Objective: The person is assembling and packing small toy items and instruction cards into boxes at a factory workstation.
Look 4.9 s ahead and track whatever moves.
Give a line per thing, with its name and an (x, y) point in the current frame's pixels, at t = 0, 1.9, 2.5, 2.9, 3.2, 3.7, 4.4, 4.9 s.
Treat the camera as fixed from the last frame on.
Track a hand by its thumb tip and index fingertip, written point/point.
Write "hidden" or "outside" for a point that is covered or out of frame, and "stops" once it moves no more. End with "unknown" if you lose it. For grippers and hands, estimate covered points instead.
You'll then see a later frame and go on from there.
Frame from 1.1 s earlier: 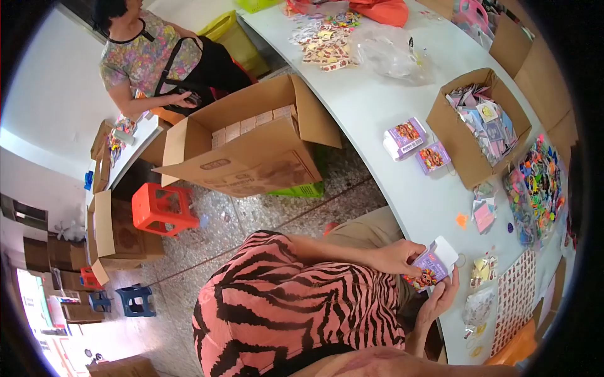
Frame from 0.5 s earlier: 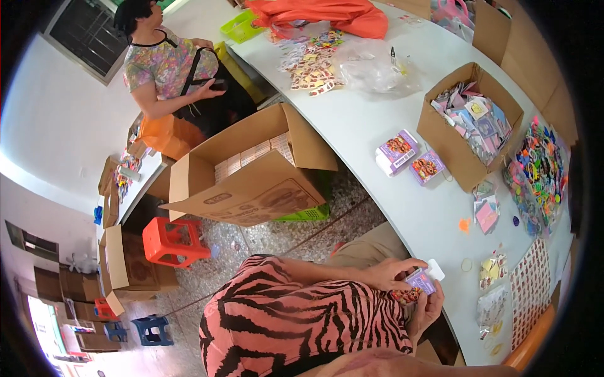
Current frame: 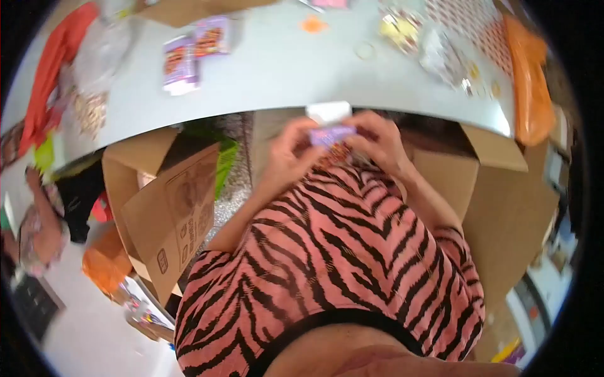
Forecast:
purple cartoon toy box: (331, 143) (340, 150) (344, 150) (345, 151) (346, 151) stops
left hand: (323, 149)/(315, 124) (329, 140)/(328, 127) (332, 127)/(333, 125) (334, 130)/(335, 127) (339, 133)/(337, 130) (337, 140)/(337, 131) (335, 147)/(337, 130) (334, 148)/(334, 138)
right hand: (348, 142)/(343, 125) (352, 140)/(346, 126) (361, 134)/(353, 130) (363, 138)/(357, 137) (368, 137)/(361, 137) (368, 142)/(362, 138) (357, 145)/(350, 137) (365, 152)/(353, 142)

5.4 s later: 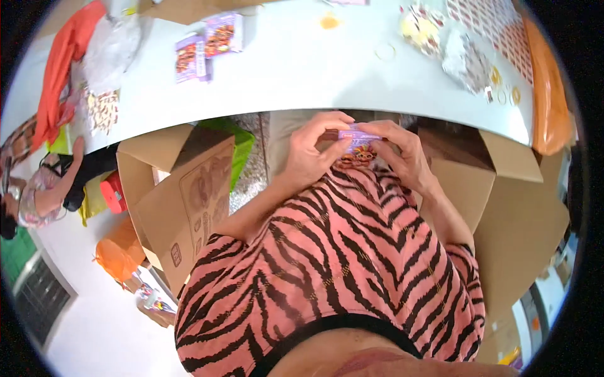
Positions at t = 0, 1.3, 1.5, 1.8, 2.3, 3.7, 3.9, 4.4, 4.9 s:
purple cartoon toy box: (358, 147) (222, 28) stops
purple cartoon toy box: hidden (190, 53) (197, 46) (198, 46) (176, 51) (340, 67) (339, 62) (330, 81) (325, 86)
left hand: (347, 141)/(345, 126) (204, 46)/(175, 43) (223, 46)/(188, 40) (225, 48)/(190, 42) (208, 47)/(166, 49) (367, 90)/(354, 51) (358, 89)/(348, 46) (364, 83)/(351, 56) (352, 97)/(343, 76)
right hand: (374, 145)/(362, 126) (339, 68)/(331, 63) (341, 69)/(332, 66) (344, 72)/(336, 69) (342, 73)/(335, 70) (364, 57)/(361, 24) (364, 59)/(360, 24) (366, 74)/(367, 33) (350, 90)/(346, 52)

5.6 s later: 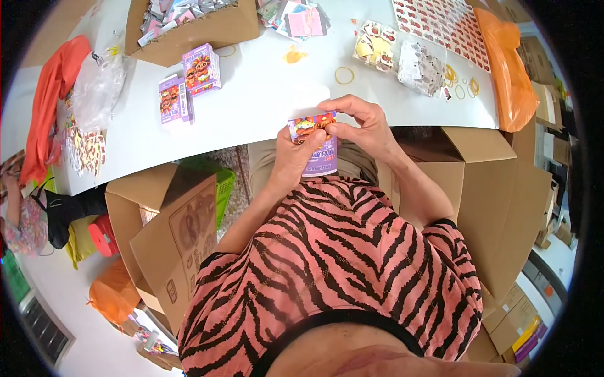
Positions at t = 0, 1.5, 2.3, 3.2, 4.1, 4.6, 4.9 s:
purple cartoon toy box: (314, 140) (324, 130) (323, 126) (320, 134) (322, 131) (318, 126) (327, 127)
left hand: (321, 131)/(322, 122) (337, 142)/(332, 118) (335, 140)/(329, 119) (334, 140)/(330, 125) (337, 136)/(331, 119) (334, 128)/(329, 111) (325, 111)/(319, 96)
right hand: (329, 130)/(319, 107) (340, 125)/(336, 97) (337, 122)/(323, 107) (339, 124)/(324, 114) (349, 113)/(340, 107) (342, 121)/(333, 103) (339, 108)/(336, 100)

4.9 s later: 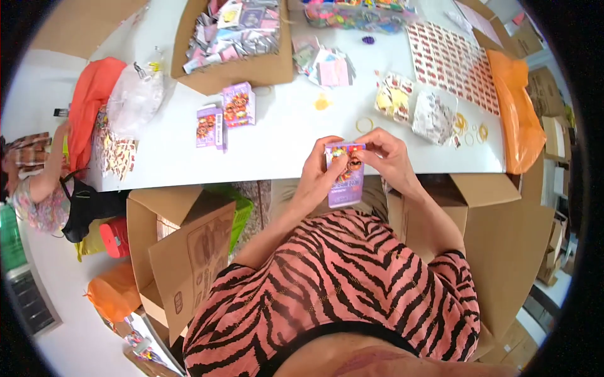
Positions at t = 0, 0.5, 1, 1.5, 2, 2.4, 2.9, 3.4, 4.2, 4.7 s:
purple cartoon toy box: (345, 172) (323, 153) (326, 123) (322, 127) (323, 125) (324, 121) (329, 119) stops
pink card: hidden hidden hidden hidden hidden hidden hidden (330, 40) (349, 60) (351, 42)
left hand: (345, 157)/(341, 143) (305, 131)/(311, 133) (312, 127)/(309, 117) (315, 139)/(311, 129) (316, 136)/(311, 126) (318, 130)/(312, 121) (322, 130)/(314, 119) (320, 129)/(313, 118) stops
right hand: (357, 155)/(355, 147) (345, 146)/(332, 129) (331, 133)/(333, 118) (333, 137)/(332, 125) (335, 135)/(334, 123) (349, 77)/(342, 65) (331, 79)/(315, 65) (347, 38)/(339, 26) (349, 75)/(344, 47) (360, 44)/(357, 38)

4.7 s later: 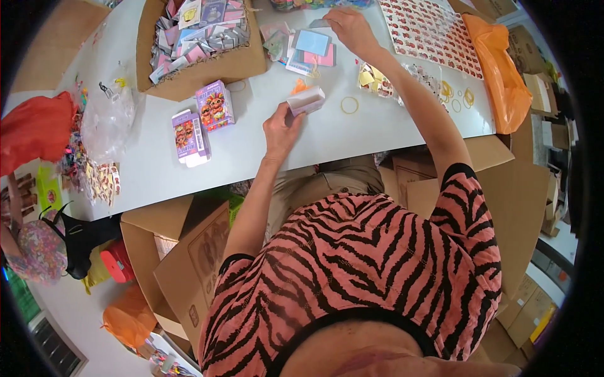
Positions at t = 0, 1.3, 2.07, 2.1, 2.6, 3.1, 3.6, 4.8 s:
purple cartoon toy box: (306, 102) (299, 103) (299, 102) (299, 101) (302, 103) (301, 101) (287, 83) (302, 80)
pink card: (321, 23) (301, 100) hidden hidden hidden hidden hidden hidden
yellow-backed cartoon sticker: hidden hidden (380, 69) (381, 69) (320, 82) (315, 90) (310, 95) (313, 73)
left hand: (301, 115)/(291, 103) (297, 117)/(289, 103) (297, 115)/(289, 102) (297, 115)/(289, 102) (300, 115)/(291, 103) (303, 117)/(290, 98) (305, 113)/(299, 96) (296, 94)/(271, 88)
right hand: (331, 24)/(327, 17) (331, 91)/(326, 74) (381, 71)/(378, 63) (382, 71)/(380, 64) (330, 79)/(327, 77) (323, 90)/(321, 88) (319, 88)/(313, 87) (317, 71)/(311, 69)

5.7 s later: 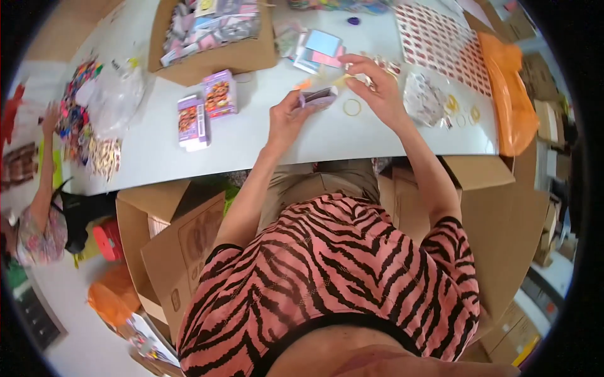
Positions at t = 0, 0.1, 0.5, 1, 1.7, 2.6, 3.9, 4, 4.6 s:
yellow-backed cartoon sticker: (341, 81) (341, 86) (330, 100) hidden hidden hidden hidden hidden hidden
small white printed sticker: hidden hidden hidden hidden (417, 99) (390, 82) (321, 99) (320, 100) hidden
right hand: (352, 81)/(349, 73) (347, 86)/(345, 80) (335, 100)/(335, 96) (318, 110)/(314, 102) (414, 107)/(415, 98) (395, 87)/(395, 83) (332, 109)/(325, 98) (330, 110)/(324, 101) (336, 89)/(335, 83)

